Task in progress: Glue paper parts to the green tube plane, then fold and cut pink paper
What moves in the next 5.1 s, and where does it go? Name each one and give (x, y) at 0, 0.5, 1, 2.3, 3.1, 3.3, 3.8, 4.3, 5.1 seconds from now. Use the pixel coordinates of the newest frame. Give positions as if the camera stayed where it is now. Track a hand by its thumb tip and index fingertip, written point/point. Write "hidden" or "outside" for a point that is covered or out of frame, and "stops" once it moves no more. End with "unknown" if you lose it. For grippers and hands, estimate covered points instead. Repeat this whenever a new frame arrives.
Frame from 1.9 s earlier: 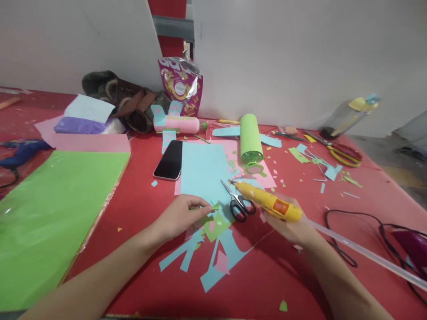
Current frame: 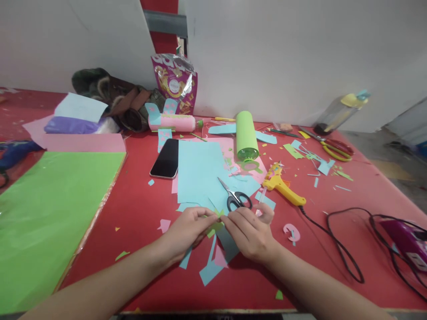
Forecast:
thin green paper strip: (219, 216) (218, 218) (218, 223) (218, 227) (218, 231) (218, 232) (219, 232) (220, 227) (221, 228)
left hand: (222, 213)/(214, 223) (216, 217)/(214, 227) (213, 223)/(213, 230) (211, 225)/(212, 236) (208, 228)/(209, 239) (208, 230)/(208, 242) (210, 232)/(208, 245) (211, 231)/(211, 245) (215, 228)/(214, 241)
right hand: (234, 220)/(224, 219) (230, 215)/(226, 221) (227, 217)/(225, 227) (227, 221)/(225, 233) (226, 231)/(230, 246) (226, 232)/(230, 247) (226, 232)/(229, 245) (235, 226)/(228, 236) (234, 227)/(230, 240)

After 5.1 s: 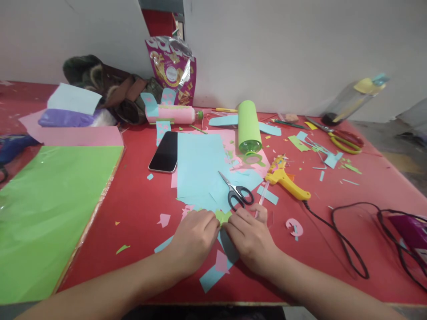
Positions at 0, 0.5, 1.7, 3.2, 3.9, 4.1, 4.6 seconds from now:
left hand: (215, 223)/(214, 235) (215, 224)/(213, 237) (220, 233)/(214, 247) (208, 228)/(216, 219) (210, 222)/(211, 224) (212, 225)/(212, 230) (212, 224)/(212, 224)
right hand: (235, 223)/(231, 235) (234, 226)/(231, 241) (233, 235)/(229, 245) (230, 231)/(219, 222) (235, 220)/(230, 226) stops

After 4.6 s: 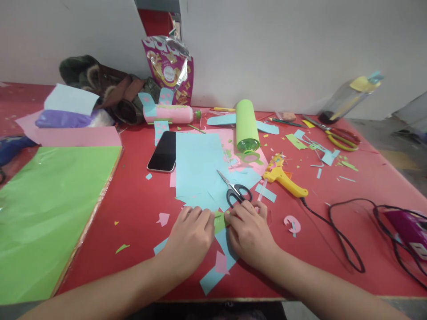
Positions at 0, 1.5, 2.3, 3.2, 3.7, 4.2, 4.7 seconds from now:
thin green paper strip: (219, 215) (219, 215) (223, 189) (207, 184) (207, 178) (205, 181) (205, 174)
left hand: (211, 222)/(211, 222) (212, 216)/(217, 215) (197, 194)/(202, 189) (194, 191)/(197, 195) (194, 190)/(200, 190) (198, 190)/(199, 194) (201, 185)/(203, 189)
right hand: (233, 218)/(229, 224) (232, 212)/(228, 215) (245, 194)/(240, 200) (256, 189)/(248, 183) (250, 188)/(246, 188) (282, 179)/(279, 173) (290, 183)/(285, 175)

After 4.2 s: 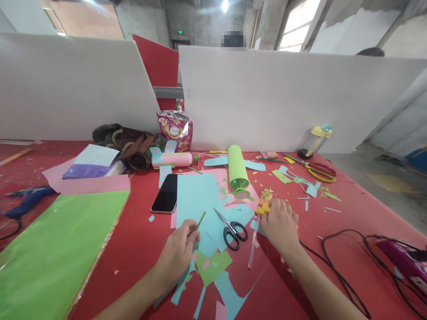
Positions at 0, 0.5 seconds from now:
right hand: (270, 213)/(267, 207) (279, 217)/(274, 208)

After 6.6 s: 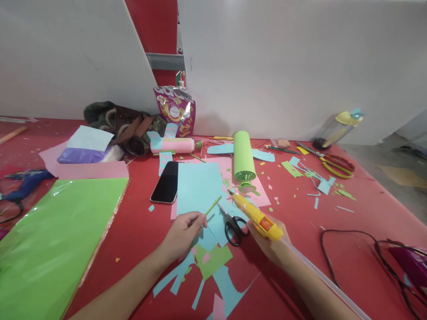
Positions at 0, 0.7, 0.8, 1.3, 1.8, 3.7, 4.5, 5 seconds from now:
yellow hot glue gun: (257, 216) (278, 202) stops
thin green paper strip: (213, 206) (210, 202) (209, 202) (211, 203) (206, 198) (210, 200) hidden hidden
green tube plane with blue wings: (244, 156) (244, 156) (244, 156) (243, 157) (244, 156) (236, 225) (231, 228) (231, 232)
left hand: (206, 213)/(202, 228) (204, 209)/(205, 224) (205, 209)/(205, 224) (206, 210)/(206, 222) (202, 207)/(205, 214) (197, 185)/(202, 189) (193, 183)/(197, 187) (191, 180)/(196, 184)
right hand: (248, 223)/(255, 233) (280, 207)/(285, 202) (281, 207)/(287, 205) (246, 166)/(253, 156) (241, 157)/(251, 148) (247, 224)/(228, 212) (244, 228)/(227, 209) (244, 230)/(226, 209)

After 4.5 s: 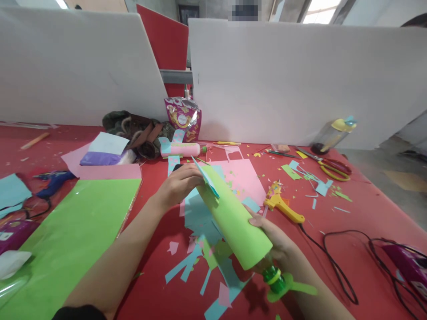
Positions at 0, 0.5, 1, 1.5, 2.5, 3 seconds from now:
green tube plane with blue wings: (235, 219) (235, 221) (235, 221) (235, 222) (236, 210) (235, 207)
left hand: (202, 181)/(205, 185) (200, 180)/(204, 183) (198, 179)/(202, 181) (197, 179)/(202, 182) (211, 184)/(210, 169) (207, 184)/(210, 179)
right hand: (246, 221)/(230, 207) (246, 222)/(230, 206) (245, 225)/(232, 205) (246, 225)/(233, 205) (245, 223)/(241, 193) (240, 223)/(243, 191)

